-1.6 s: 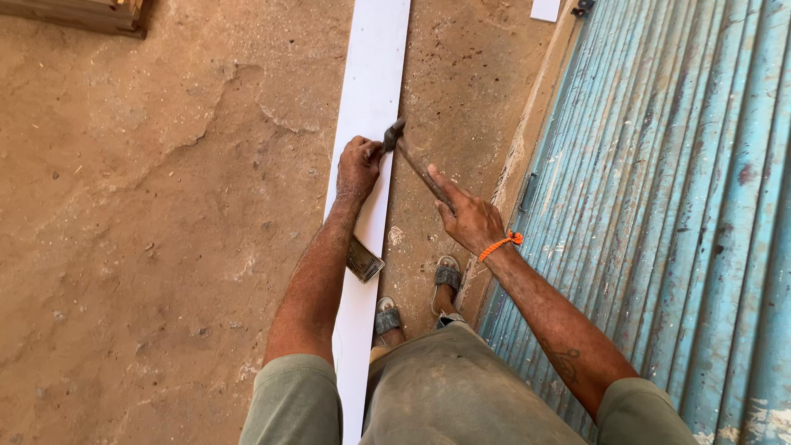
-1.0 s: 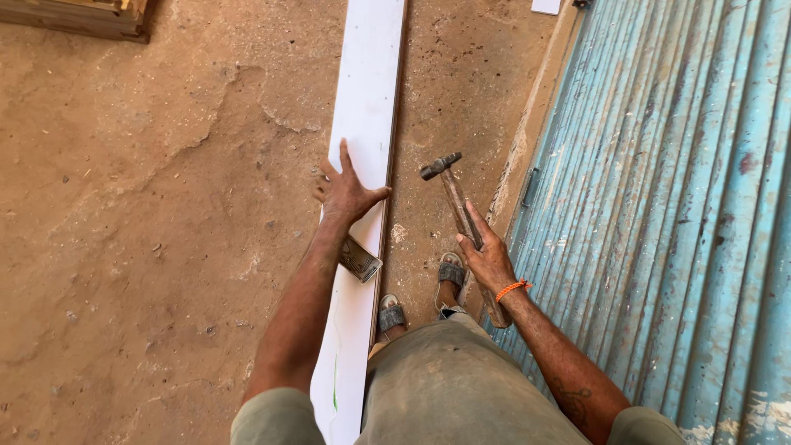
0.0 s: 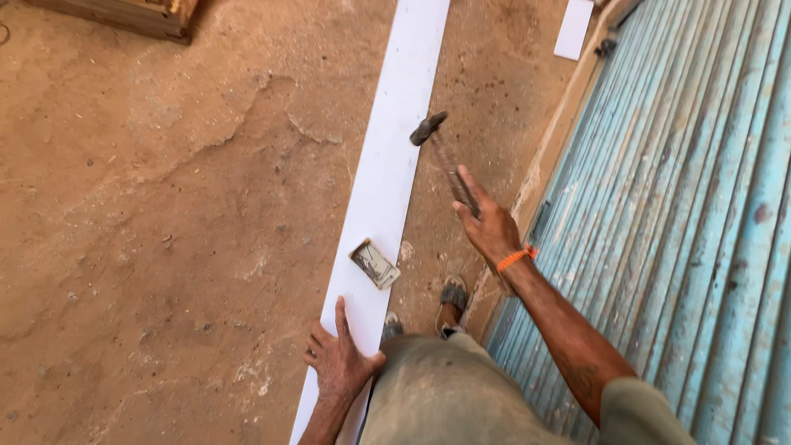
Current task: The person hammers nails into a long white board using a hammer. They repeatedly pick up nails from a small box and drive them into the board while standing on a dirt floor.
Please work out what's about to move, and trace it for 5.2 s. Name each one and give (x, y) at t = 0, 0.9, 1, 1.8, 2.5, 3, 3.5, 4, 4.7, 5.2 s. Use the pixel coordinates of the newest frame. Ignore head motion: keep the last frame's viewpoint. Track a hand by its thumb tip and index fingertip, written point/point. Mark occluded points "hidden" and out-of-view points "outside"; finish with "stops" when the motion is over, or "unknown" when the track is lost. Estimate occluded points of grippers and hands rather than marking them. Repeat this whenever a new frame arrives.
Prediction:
wooden-handled hammer: (457, 185) (570, 175) (439, 189) (457, 189) (472, 225) (484, 241) (484, 238) (494, 236) (449, 128) (521, 53)
small box of nails: (374, 263) (374, 263) (374, 263) (374, 263) (386, 252) (369, 266) (356, 254) stops
small metal nail: hidden hidden hidden hidden hidden hidden (383, 161) (375, 128) (380, 108) (389, 110)
left hand: (379, 359)/(336, 296) (382, 355)/(339, 292) (382, 355)/(339, 292) (382, 358)/(338, 292) (390, 260)/(377, 237) (366, 265)/(367, 252) (376, 165)/(382, 156) (368, 129)/(369, 125) (383, 117)/(373, 88) (376, 150)/(374, 150)
right hand: (454, 205)/(466, 161) (503, 197)/(540, 172) (447, 215)/(450, 177) (454, 208)/(464, 170) (466, 238)/(477, 199) (475, 253)/(487, 218) (477, 254)/(490, 221) (482, 244)/(499, 210) (440, 143)/(450, 102) (476, 102)/(509, 56)

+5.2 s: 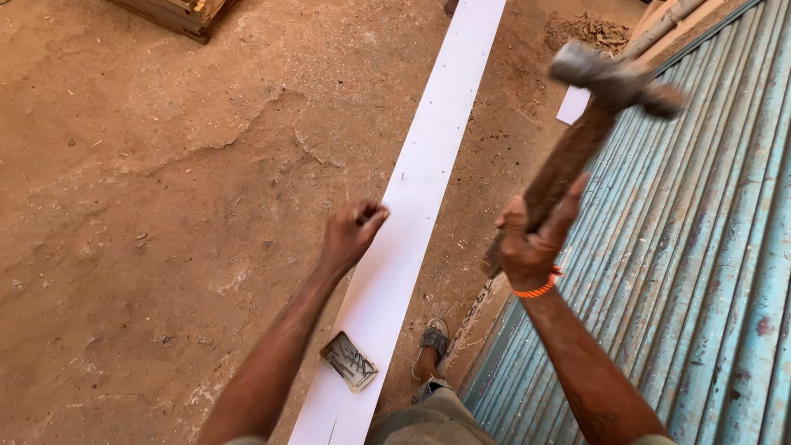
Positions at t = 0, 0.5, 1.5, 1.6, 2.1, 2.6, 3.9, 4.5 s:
wooden-handled hammer: (562, 167) (664, 177) (468, 187) (437, 209) (448, 237) (440, 222) (441, 231) (461, 219)
small box of nails: (349, 361) (357, 377) (352, 371) (352, 371) (352, 371) (352, 371) (364, 358) (366, 380)
small metal nail: hidden hidden (346, 323) (350, 296) (381, 192) (381, 193) (400, 208) (400, 208)
left hand: (382, 215)/(380, 214) (350, 373)/(352, 365) (337, 324)/(344, 313) (341, 297)/(346, 291) (379, 195)/(380, 181) (382, 192)/(371, 165) (356, 361)/(356, 353) (361, 380)/(357, 374)
right hand: (504, 202)/(550, 170) (553, 201)/(621, 181) (458, 214)/(474, 184) (436, 233)/(434, 195) (443, 246)/(452, 211) (440, 245)/(447, 205) (437, 256)/(449, 213) (453, 248)/(476, 212)

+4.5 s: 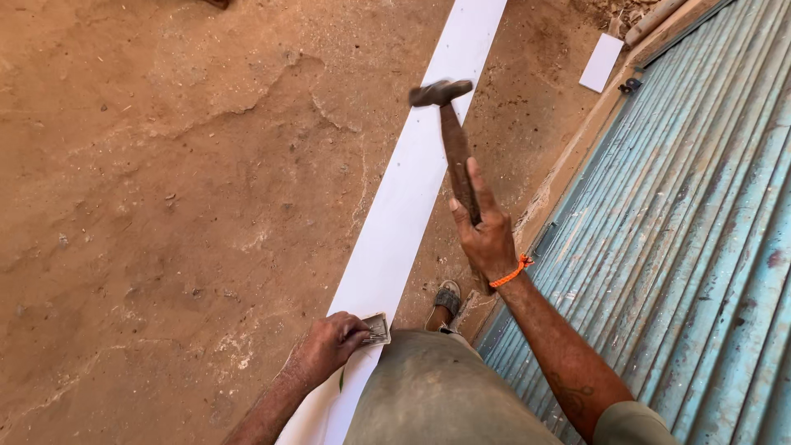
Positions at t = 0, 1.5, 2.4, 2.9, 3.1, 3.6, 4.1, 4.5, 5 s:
wooden-handled hammer: (461, 176) (474, 214) (463, 205) (485, 211) (488, 205) (509, 184) (466, 209) (458, 217) (466, 216)
small box of nails: (371, 331) (360, 288) stops
small metal nail: hidden (393, 187) (419, 166) stops
left hand: (368, 336)/(364, 332) (386, 195)/(386, 192) (413, 171)/(415, 166) (407, 234)/(385, 168) stops
right hand: (454, 206)/(475, 167) (463, 221)/(484, 184) (461, 220)/(471, 185) (476, 219)/(491, 187) (480, 216)/(500, 180) (496, 201)/(523, 165) (461, 224)/(477, 188) (458, 235)/(471, 202) (462, 226)/(475, 193)

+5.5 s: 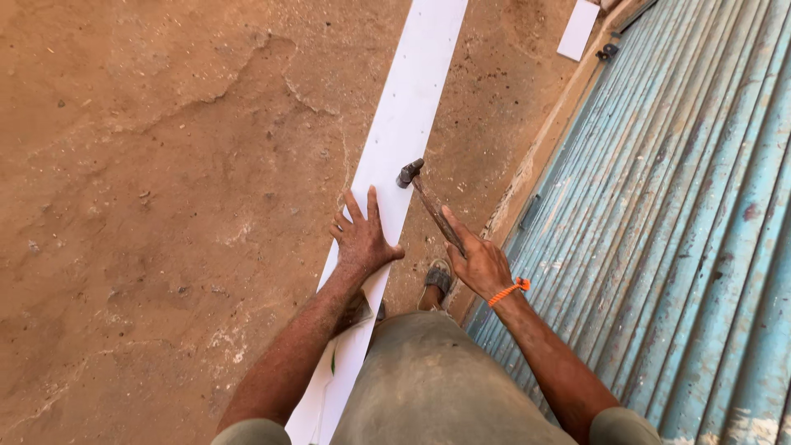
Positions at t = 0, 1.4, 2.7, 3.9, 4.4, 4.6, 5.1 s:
wooden-handled hammer: (444, 226) (637, 156) (477, 243) (495, 265) (491, 287) (496, 279) (453, 179)
small box of nails: (355, 313) (369, 321) hidden (406, 373) (281, 369) stops
small metal nail: hidden hidden hidden hidden (304, 260) (326, 208) (352, 123)
left hand: (398, 254)/(369, 188) (369, 316)/(342, 297) (363, 358)/(349, 350) (377, 353)/(369, 343) (316, 266)/(311, 257) (333, 217)/(329, 203) (356, 131)/(345, 106)
right hand: (448, 249)/(451, 207) (612, 144)/(611, 143) (463, 248)/(464, 244) (475, 263)/(482, 261) (471, 283)/(477, 281) (472, 258)/(480, 257) (442, 186)/(450, 164)

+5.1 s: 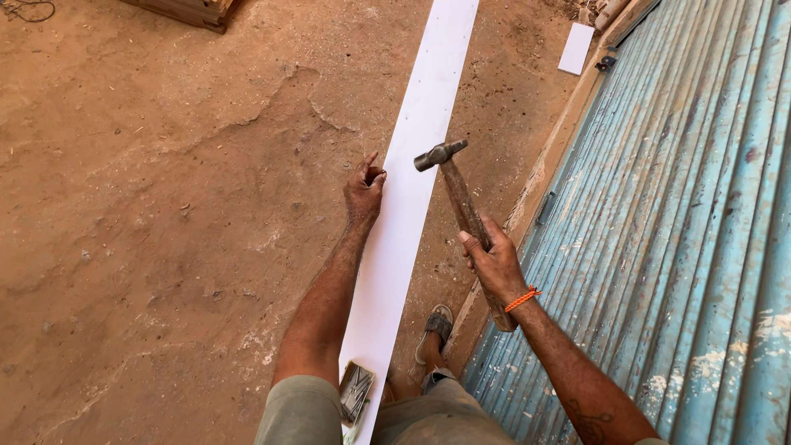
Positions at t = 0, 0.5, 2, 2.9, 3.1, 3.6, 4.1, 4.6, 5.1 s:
wooden-handled hammer: (471, 227) (454, 184) (544, 117) (432, 183) (451, 182) (439, 275) (457, 279) (460, 234) (436, 230)
small box of nails: (355, 392) (355, 392) (355, 392) (352, 390) (354, 388) (351, 398) (333, 404) stops
small metal nail: hidden hidden hidden hidden hidden hidden (373, 230) (394, 193) (395, 201)
left hand: (381, 175)/(373, 153) (389, 174)/(380, 145) (352, 394)/(361, 379) (349, 398)/(351, 391) (353, 398)/(350, 390) (350, 383)/(357, 374) (369, 236)/(369, 225) (394, 194)/(394, 193) (396, 209)/(388, 197)
right hand: (463, 234)/(468, 214) (451, 202)/(459, 166) (506, 163)/(548, 131) (431, 199)/(441, 164) (444, 204)/(459, 172) (433, 291)/(448, 256) (447, 285)/(452, 271) (452, 248)/(469, 213) (441, 249)/(445, 214)

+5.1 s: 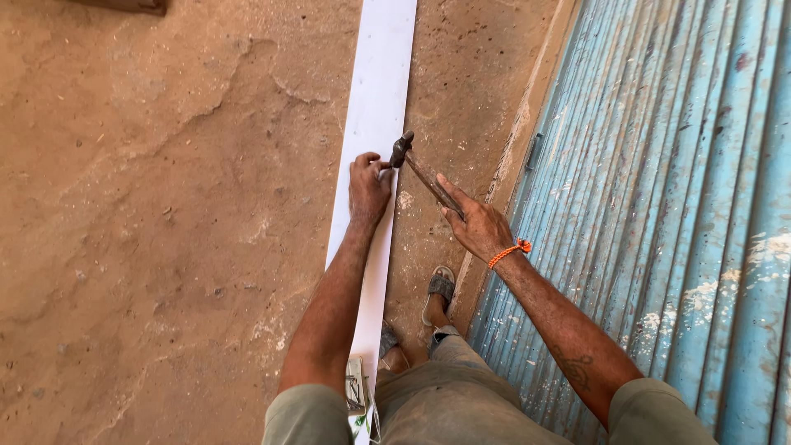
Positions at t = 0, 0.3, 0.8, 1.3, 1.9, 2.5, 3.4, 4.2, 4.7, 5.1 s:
wooden-handled hammer: (438, 194) (460, 183) (648, 140) (520, 120) (475, 175) (385, 169) (321, 238) (350, 233) (377, 246) (400, 220)
small box of nails: (355, 386) (355, 386) (355, 386) (355, 386) (355, 386) (355, 386) (355, 386) (355, 386) (347, 321) (379, 246)
green-printed plastic film strip: (363, 424) (363, 424) (363, 424) (363, 424) (363, 424) (363, 424) outside outside outside outside
left hand: (395, 177)/(386, 165) (397, 239)/(360, 186) (395, 240)/(358, 184) (397, 240)/(358, 183) (397, 241)/(357, 180) (241, 288)/(225, 273) outside outside (336, 327)/(329, 313) (382, 259)/(374, 243)
right hand: (445, 213)/(446, 175) (453, 200)/(466, 162) (567, 166)/(621, 137) (493, 169)/(532, 133) (451, 200)/(470, 165) (382, 181)/(366, 141) (302, 265)/(308, 230) (337, 247)/(340, 233) (364, 257)/(368, 244) (387, 225)/(390, 214)

